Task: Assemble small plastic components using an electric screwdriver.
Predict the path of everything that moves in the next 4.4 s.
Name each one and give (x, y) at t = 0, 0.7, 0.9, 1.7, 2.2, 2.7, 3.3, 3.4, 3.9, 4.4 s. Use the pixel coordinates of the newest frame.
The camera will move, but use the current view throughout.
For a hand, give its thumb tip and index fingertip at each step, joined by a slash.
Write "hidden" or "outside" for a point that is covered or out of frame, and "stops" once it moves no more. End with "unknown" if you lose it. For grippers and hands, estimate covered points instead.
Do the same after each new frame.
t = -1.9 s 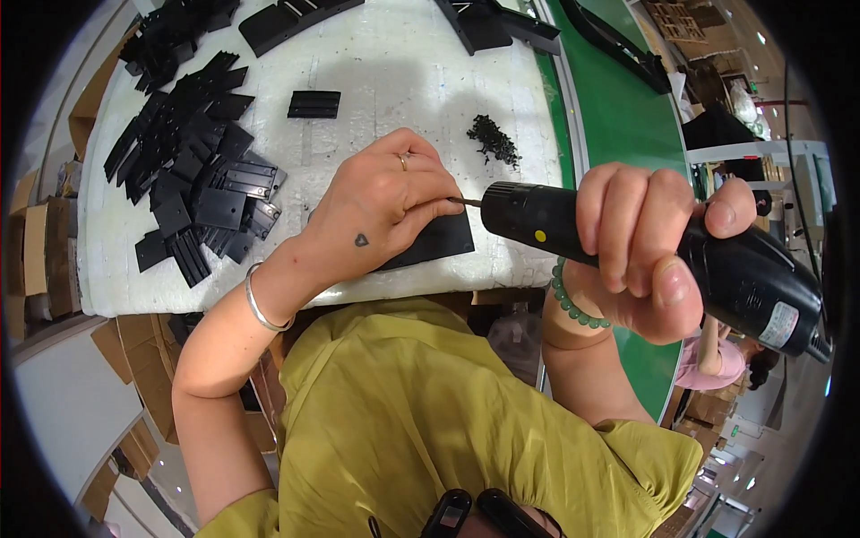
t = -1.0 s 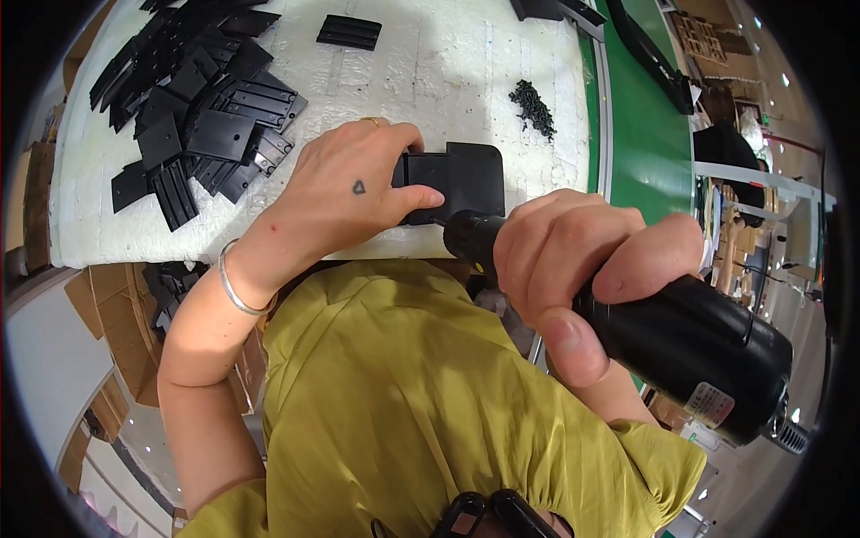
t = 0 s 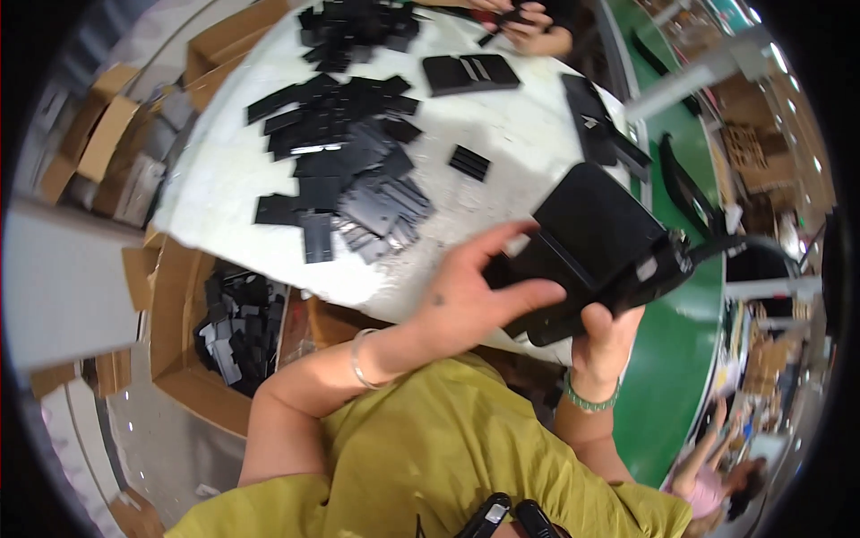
black electric screwdriver: (642, 278) (593, 247) (613, 261) (662, 307) (677, 271) (679, 264) (700, 296) (703, 299) (702, 308) (696, 312)
black hinged plastic base: (571, 256) (494, 251) (221, 162) (212, 184) stops
black hinged plastic base: (470, 73) (470, 73) (470, 73) (459, 70) (500, 296) stops
left hand: (547, 291)/(537, 238) (422, 287)/(427, 251) (200, 203)/(199, 189) (452, 96)/(453, 47) (460, 320)/(508, 269) (549, 266)/(558, 241) (574, 252)/(584, 244) (576, 247)/(588, 241) (569, 260)/(579, 254) (467, 187)/(493, 156)
right hand: (582, 297)/(625, 237) (545, 288)/(560, 215) (561, 260)/(581, 215) (640, 293)/(661, 267) (663, 245)/(678, 237) (659, 241)/(673, 230) (699, 282)/(717, 261) (703, 288)/(723, 266) (704, 309)/(728, 282) (698, 312)/(724, 280)

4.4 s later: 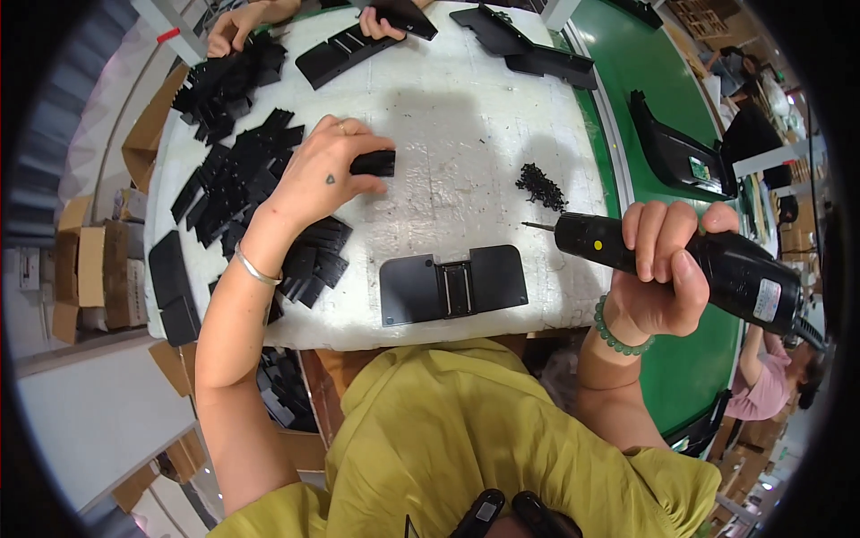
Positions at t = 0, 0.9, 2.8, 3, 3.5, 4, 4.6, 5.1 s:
black electric screwdriver: (679, 262) (651, 277) (571, 262) (569, 74) (577, 80) (659, 231) (663, 316) (664, 343)
small black ribbed cover plate: (372, 164) (454, 284) stops
left hand: (381, 191)/(394, 146) (453, 284)/(475, 263) (464, 284)/(453, 255) (458, 288)/(445, 252) (464, 223)/(448, 193) (473, 208)/(470, 190) (481, 235)/(477, 224) (486, 246)/(480, 235)
right hand: (681, 262)/(712, 202) (686, 292)/(711, 240) (484, 269)/(518, 222) (524, 57)/(534, 35) (536, 70)/(543, 45) (669, 233)/(701, 139) (680, 359)/(760, 267) (684, 424)/(776, 359)

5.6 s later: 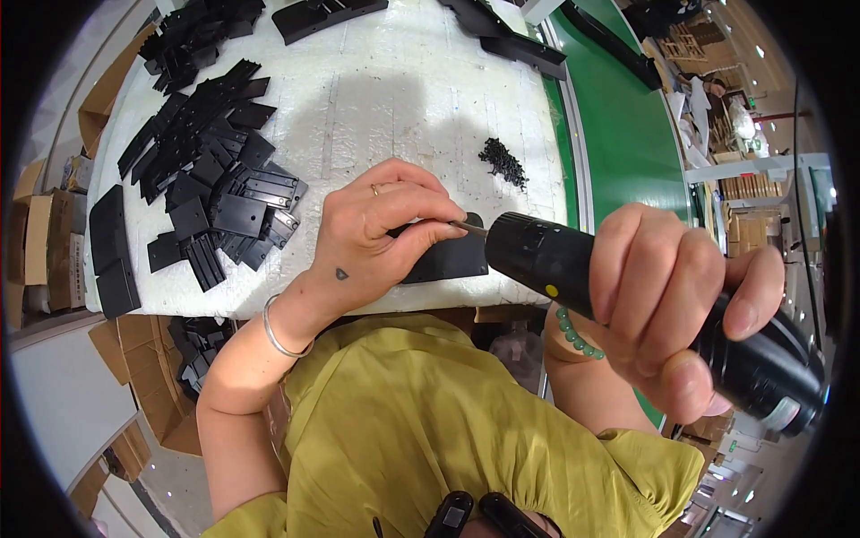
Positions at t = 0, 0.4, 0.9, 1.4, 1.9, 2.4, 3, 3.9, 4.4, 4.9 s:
black electric screwdriver: (656, 303) (566, 307) (539, 327) (537, 317) (554, 216) (633, 232) (508, 203) (630, 250) (649, 223) (627, 174)
black hinged plastic base: (414, 253) (414, 253) (412, 251) (415, 246) (443, 207) (536, 217) (106, 258) hidden hidden hidden
black hinged plastic base: (329, 15) (329, 15) (329, 15) (329, 15) (329, 15) (329, 15) (329, 15) (349, 33) (358, 55) (419, 227)
small black ribbed cover plate: (421, 251) (421, 251) (420, 247) (423, 240) (429, 222) (531, 219) (103, 258) hidden hidden hidden
left hand: (450, 229)/(456, 212) (403, 230)/(411, 172) (426, 257)/(413, 220) (428, 251)/(414, 216) (443, 252)/(428, 185) (202, 240)/(233, 213) (113, 299)/(118, 289) (345, 65)/(319, 19) (355, 85)/(348, 27) (379, 261)/(416, 184)
right hand: (661, 386)/(742, 321) (530, 338)/(589, 278) (485, 354)/(535, 310) (466, 335)/(509, 291) (474, 274)/(516, 172) (565, 272)/(573, 179) (487, 206)/(473, 138) (602, 250)/(600, 196) (622, 210)/(623, 166) (601, 145)/(616, 127)

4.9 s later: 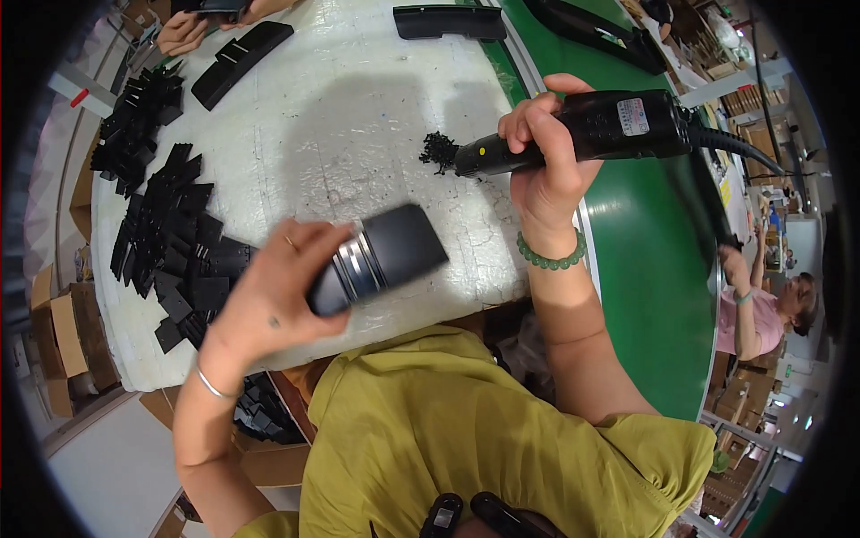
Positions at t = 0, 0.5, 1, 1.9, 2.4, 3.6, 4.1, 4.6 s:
black electric screwdriver: (578, 134) (585, 138) (640, 187) (544, 360) (607, 288) (593, 283) (590, 284) (538, 315)
black hinged plastic base: (363, 265) (382, 279) stops
small black ribbed cover plate: hidden hidden hidden (197, 305) (207, 298) (376, 285) stops
left hand: (336, 308)/(346, 222) (396, 231)/(395, 178) (420, 160)/(429, 164) (365, 231)/(386, 245) (229, 303)/(229, 267) (368, 269)/(360, 262) (365, 270)/(358, 262) (380, 284)/(354, 232)
right hand: (532, 110)/(548, 79) (552, 117)/(562, 70) (665, 183)/(689, 99) (599, 424)/(687, 367) (670, 332)/(737, 254) (663, 319)/(707, 248) (661, 316)/(703, 243) (590, 360)/(636, 262)

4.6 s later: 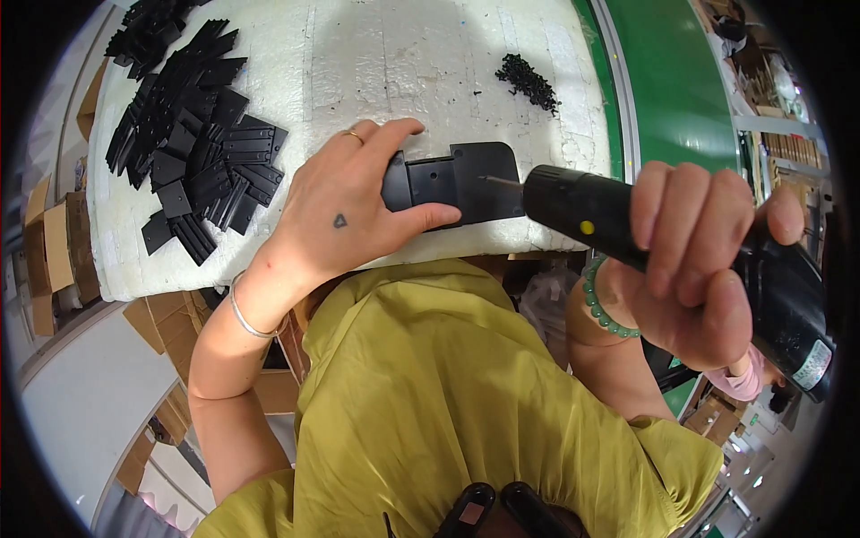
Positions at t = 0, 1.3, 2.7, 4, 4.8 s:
black electric screwdriver: (683, 253) (542, 239) (640, 49) (631, 307) (568, 329)
left hand: (431, 194)/(414, 128) (449, 200)/(440, 155) (447, 132)/(432, 103) (430, 195)/(417, 142) (441, 200)/(417, 155)
right hand: (722, 316)/(792, 222) (460, 236)/(551, 158) (591, 20)/outside (595, 330)/(701, 245) (489, 336)/(565, 302)

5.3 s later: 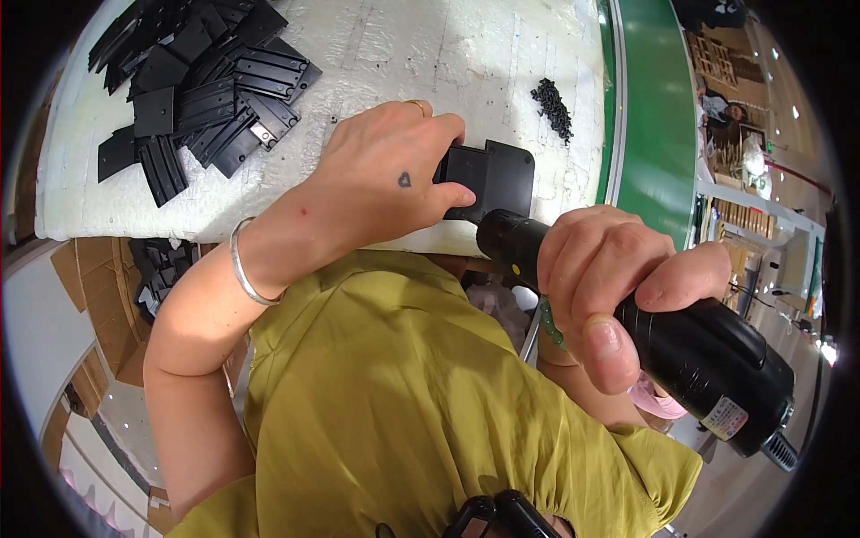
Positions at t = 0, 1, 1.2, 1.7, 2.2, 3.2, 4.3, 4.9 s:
black electric screwdriver: (642, 316) (627, 171) (629, 197) (615, 135) (632, 157) (703, 243) (720, 204) (741, 242)
black hinged plastic base: (454, 179) (533, 117) (509, 163) (434, 73) hidden (58, 119) stops
black hinged plastic base: outside outside outside outside outside outside (454, 188) (454, 188)
small black ribbed cover plate: (464, 179) (509, 134) hidden hidden hidden hidden hidden hidden
left hand: (460, 191)/(441, 149) (513, 168)/(480, 76) (368, 66)/(451, 101) (276, 206)/(276, 131) unknown
right hand: (571, 327)/(659, 304) (543, 192)/(579, 102) (524, 238)/(555, 149) (530, 198)/(537, 63) (578, 125)/(615, 99) (686, 229)/(710, 195) (726, 188)/(738, 167) (749, 261)/(776, 224)

